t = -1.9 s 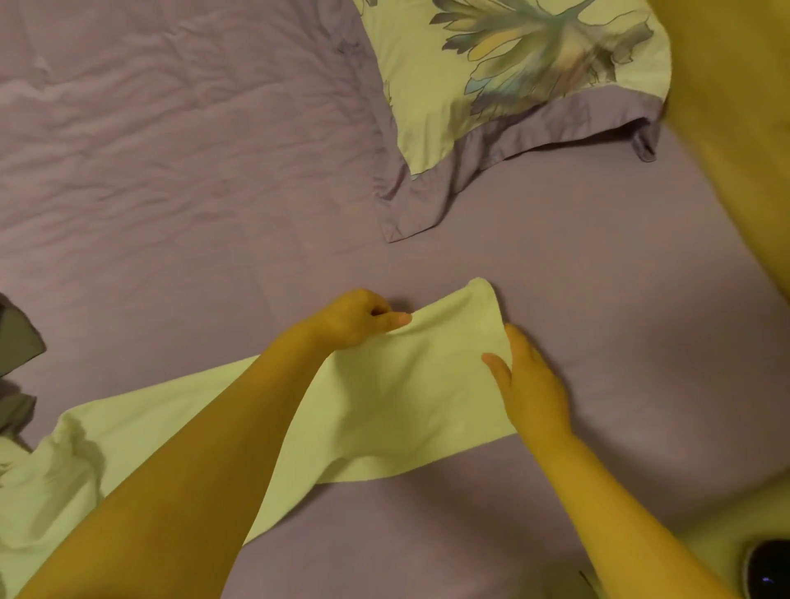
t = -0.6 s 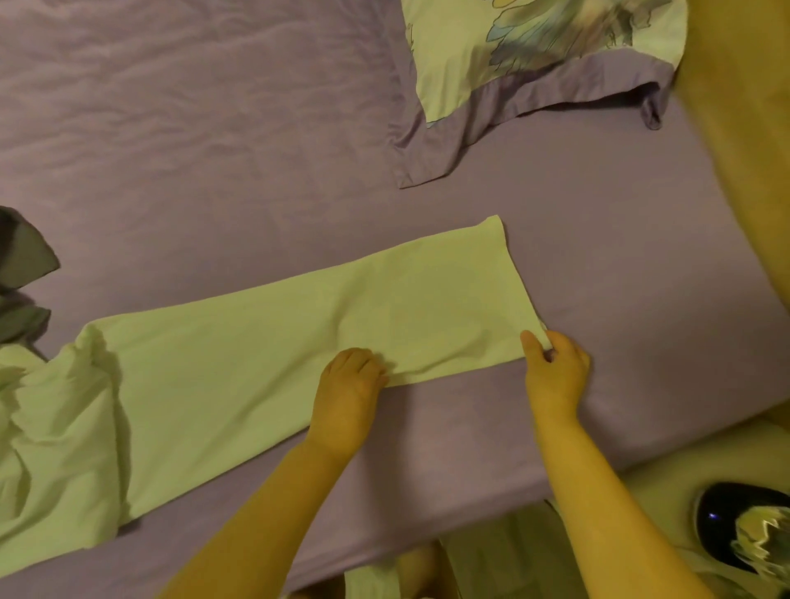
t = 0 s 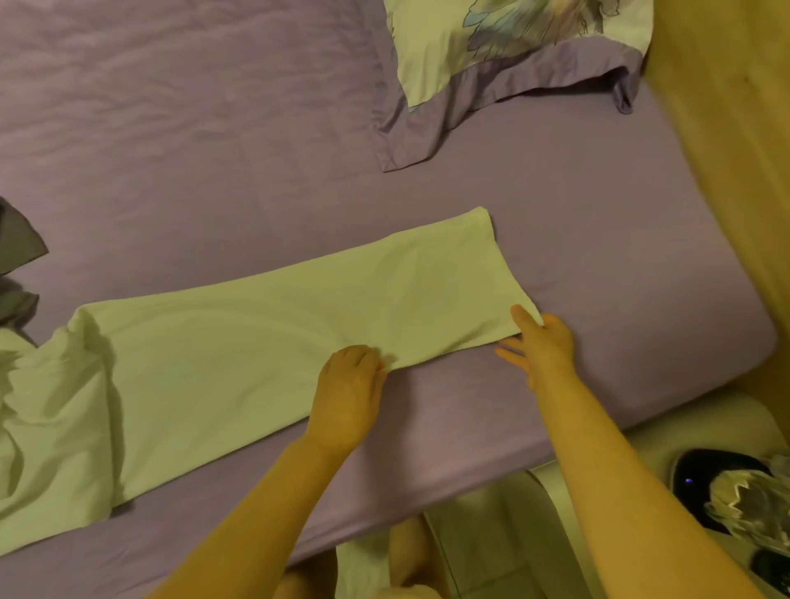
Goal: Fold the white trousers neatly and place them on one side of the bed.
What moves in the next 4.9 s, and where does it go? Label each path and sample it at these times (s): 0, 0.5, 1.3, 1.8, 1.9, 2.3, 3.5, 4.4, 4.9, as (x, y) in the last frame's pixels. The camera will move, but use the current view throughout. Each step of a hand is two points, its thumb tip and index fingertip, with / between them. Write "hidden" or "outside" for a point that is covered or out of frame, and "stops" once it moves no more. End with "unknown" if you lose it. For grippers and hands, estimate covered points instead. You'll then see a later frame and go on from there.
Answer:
white trousers: (197, 371) (200, 370) (168, 334) (184, 322) (188, 326) (191, 345) (153, 379) (202, 372) (191, 362)
left hand: (378, 370)/(370, 374) (377, 382)/(391, 346) (299, 248)/(295, 240) (352, 232)/(329, 232) (350, 231)/(334, 216) (348, 309)/(321, 277) (44, 297)/(60, 287) (196, 383)/(189, 343) (315, 409)/(300, 358)
right hand: (513, 307)/(514, 312) (509, 303)/(525, 294) (459, 194)/(474, 199) (457, 183)/(487, 191) (458, 183)/(488, 191) (397, 252)/(408, 218) (198, 387)/(209, 348) (339, 408)/(307, 385) (401, 358)/(383, 329)

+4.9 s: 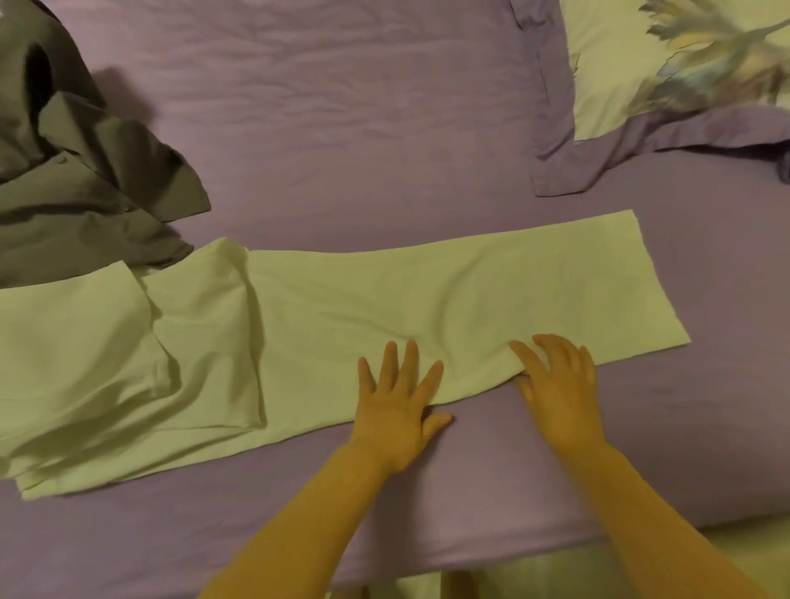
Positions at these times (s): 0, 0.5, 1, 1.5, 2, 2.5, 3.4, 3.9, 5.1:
white trousers: (327, 340) (332, 333) (327, 310) (336, 327) (324, 336) (351, 332) (369, 328) (372, 327) (375, 320)
left hand: (448, 413)/(436, 358) (470, 343)/(459, 304) (464, 250)/(458, 225) (471, 301)/(458, 266) (519, 379)/(517, 338) (532, 358)/(556, 315) (575, 360)/(581, 347) (583, 366)/(592, 344) (574, 330)/(554, 284)
right hand: (537, 380)/(523, 346) (531, 327)/(534, 297) (556, 266)/(568, 231) (503, 312)/(512, 284) (589, 339)/(611, 308) (658, 303)/(658, 306) (694, 279)/(696, 285) (679, 303)/(693, 297) (644, 269)/(666, 245)

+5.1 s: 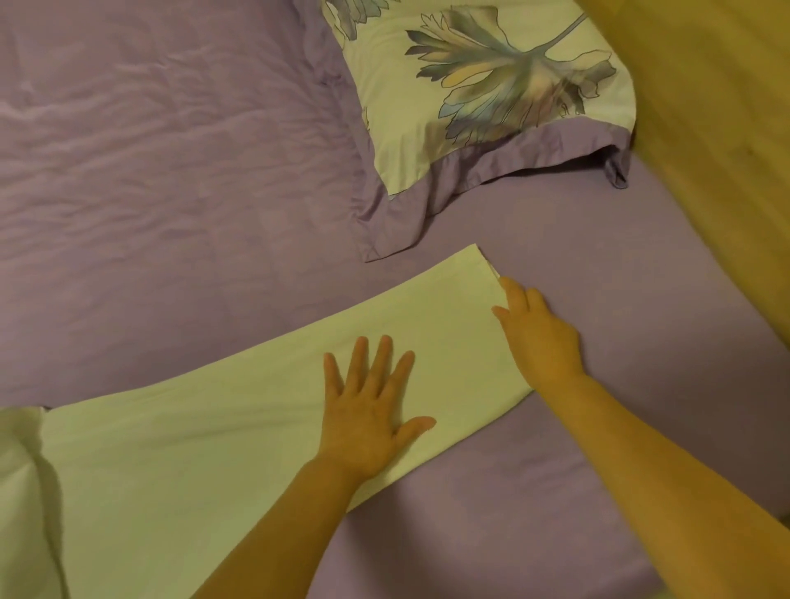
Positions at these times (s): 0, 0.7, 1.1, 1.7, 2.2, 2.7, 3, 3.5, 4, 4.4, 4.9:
white trousers: (160, 482) (123, 511) (118, 518) (62, 543) outside outside outside (274, 429) (174, 393) (156, 439) (170, 475)
left hand: (425, 414)/(403, 358) (299, 442)/(251, 391) (261, 493)/(232, 443) outside/(20, 584) outside outside outside (385, 207)/(375, 223) (455, 247)/(442, 252) (405, 288)/(400, 265) (309, 466)/(293, 410)
right hand: (496, 316)/(513, 284) (357, 326)/(374, 282) (241, 404)/(244, 351) (92, 559)/(111, 489) outside outside (68, 560)/outside (494, 341)/(514, 303) (527, 353)/(529, 358) (537, 359)/(541, 363) (470, 401)/(456, 363)

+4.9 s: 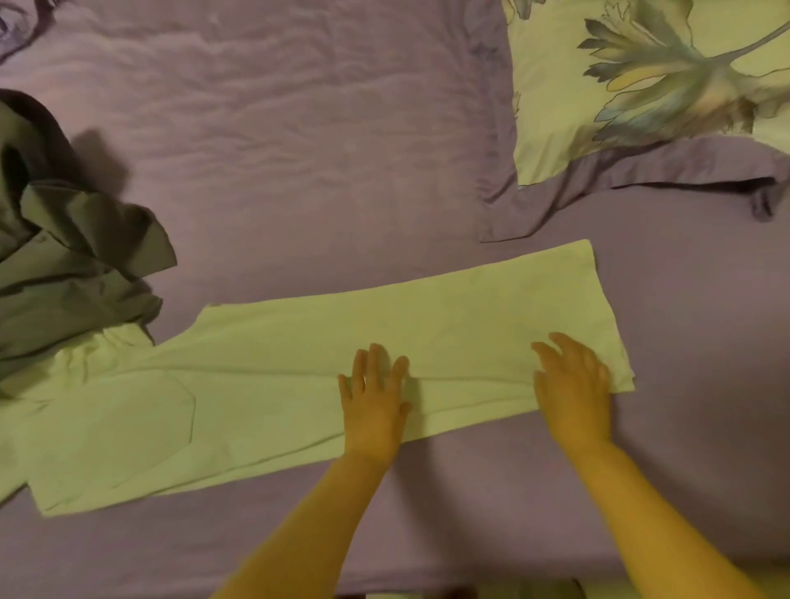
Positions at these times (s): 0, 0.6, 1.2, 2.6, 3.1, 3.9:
white trousers: (309, 377) (311, 376) (307, 383) (264, 371) (235, 390) (94, 455)
left hand: (404, 398)/(399, 353) (340, 467)/(345, 442) (308, 470)/(312, 461) (157, 421)/(138, 380) (135, 431)/(97, 396) outside
right hand: (547, 384)/(543, 350) (501, 418)/(492, 405) (424, 468)/(391, 447) (206, 335)/(200, 312) (167, 365)/(170, 340) outside/(7, 420)

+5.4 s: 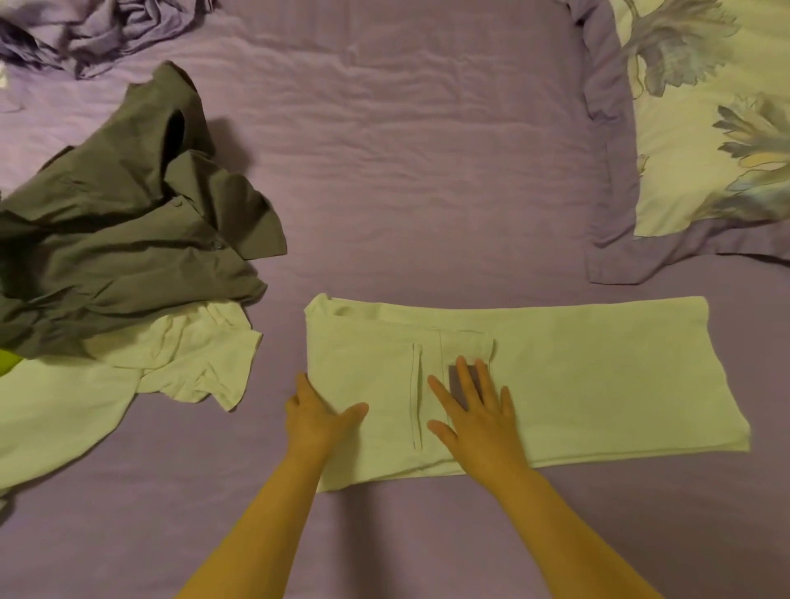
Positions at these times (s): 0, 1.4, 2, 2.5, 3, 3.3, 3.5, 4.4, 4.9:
white trousers: (518, 383) (604, 382) (622, 372) (610, 374) (577, 355) (512, 250) (512, 211) (509, 218) (508, 218)
left hand: (364, 403)/(300, 375) (476, 300)/(536, 309) (566, 369)/(520, 341) (575, 358)/(535, 344) (519, 323)/(511, 338) (451, 225)/(440, 235) (445, 198)/(431, 191) (499, 244)/(488, 204) (485, 326)/(464, 317)
right hand: (428, 416)/(434, 370) (516, 365)/(525, 304) (722, 362)/(725, 340) (689, 360)/(709, 367) (661, 340)/(661, 346) (601, 251)/(604, 246) (597, 205)/(605, 192) (500, 226)/(518, 192) (523, 319)/(511, 284)

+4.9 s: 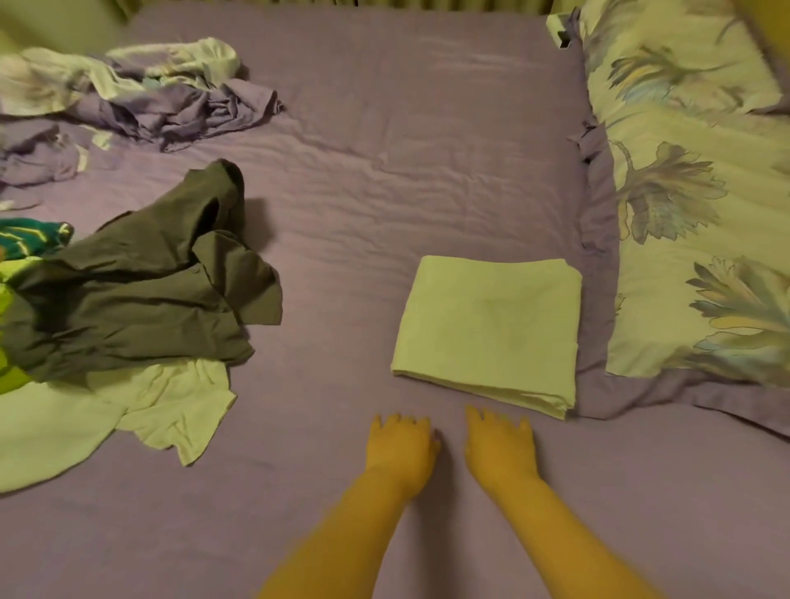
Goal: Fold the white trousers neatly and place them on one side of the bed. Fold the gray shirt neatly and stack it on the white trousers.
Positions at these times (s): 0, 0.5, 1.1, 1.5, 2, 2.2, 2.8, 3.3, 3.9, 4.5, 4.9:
gray shirt: (154, 284) (154, 284) (154, 284) (154, 284) (154, 284) (154, 284) (197, 287) (84, 213) outside hidden hidden
left hand: (433, 436)/(420, 420) (278, 490)/(248, 513) outside outside outside (47, 217)/(44, 237) (137, 209)/(139, 215) outside unknown
right hand: (474, 435)/(471, 396) (358, 474)/(363, 447) outside outside (51, 234)/(89, 234) (101, 220)/(131, 220) (195, 211)/(216, 207) (90, 58)/(129, 24) unknown

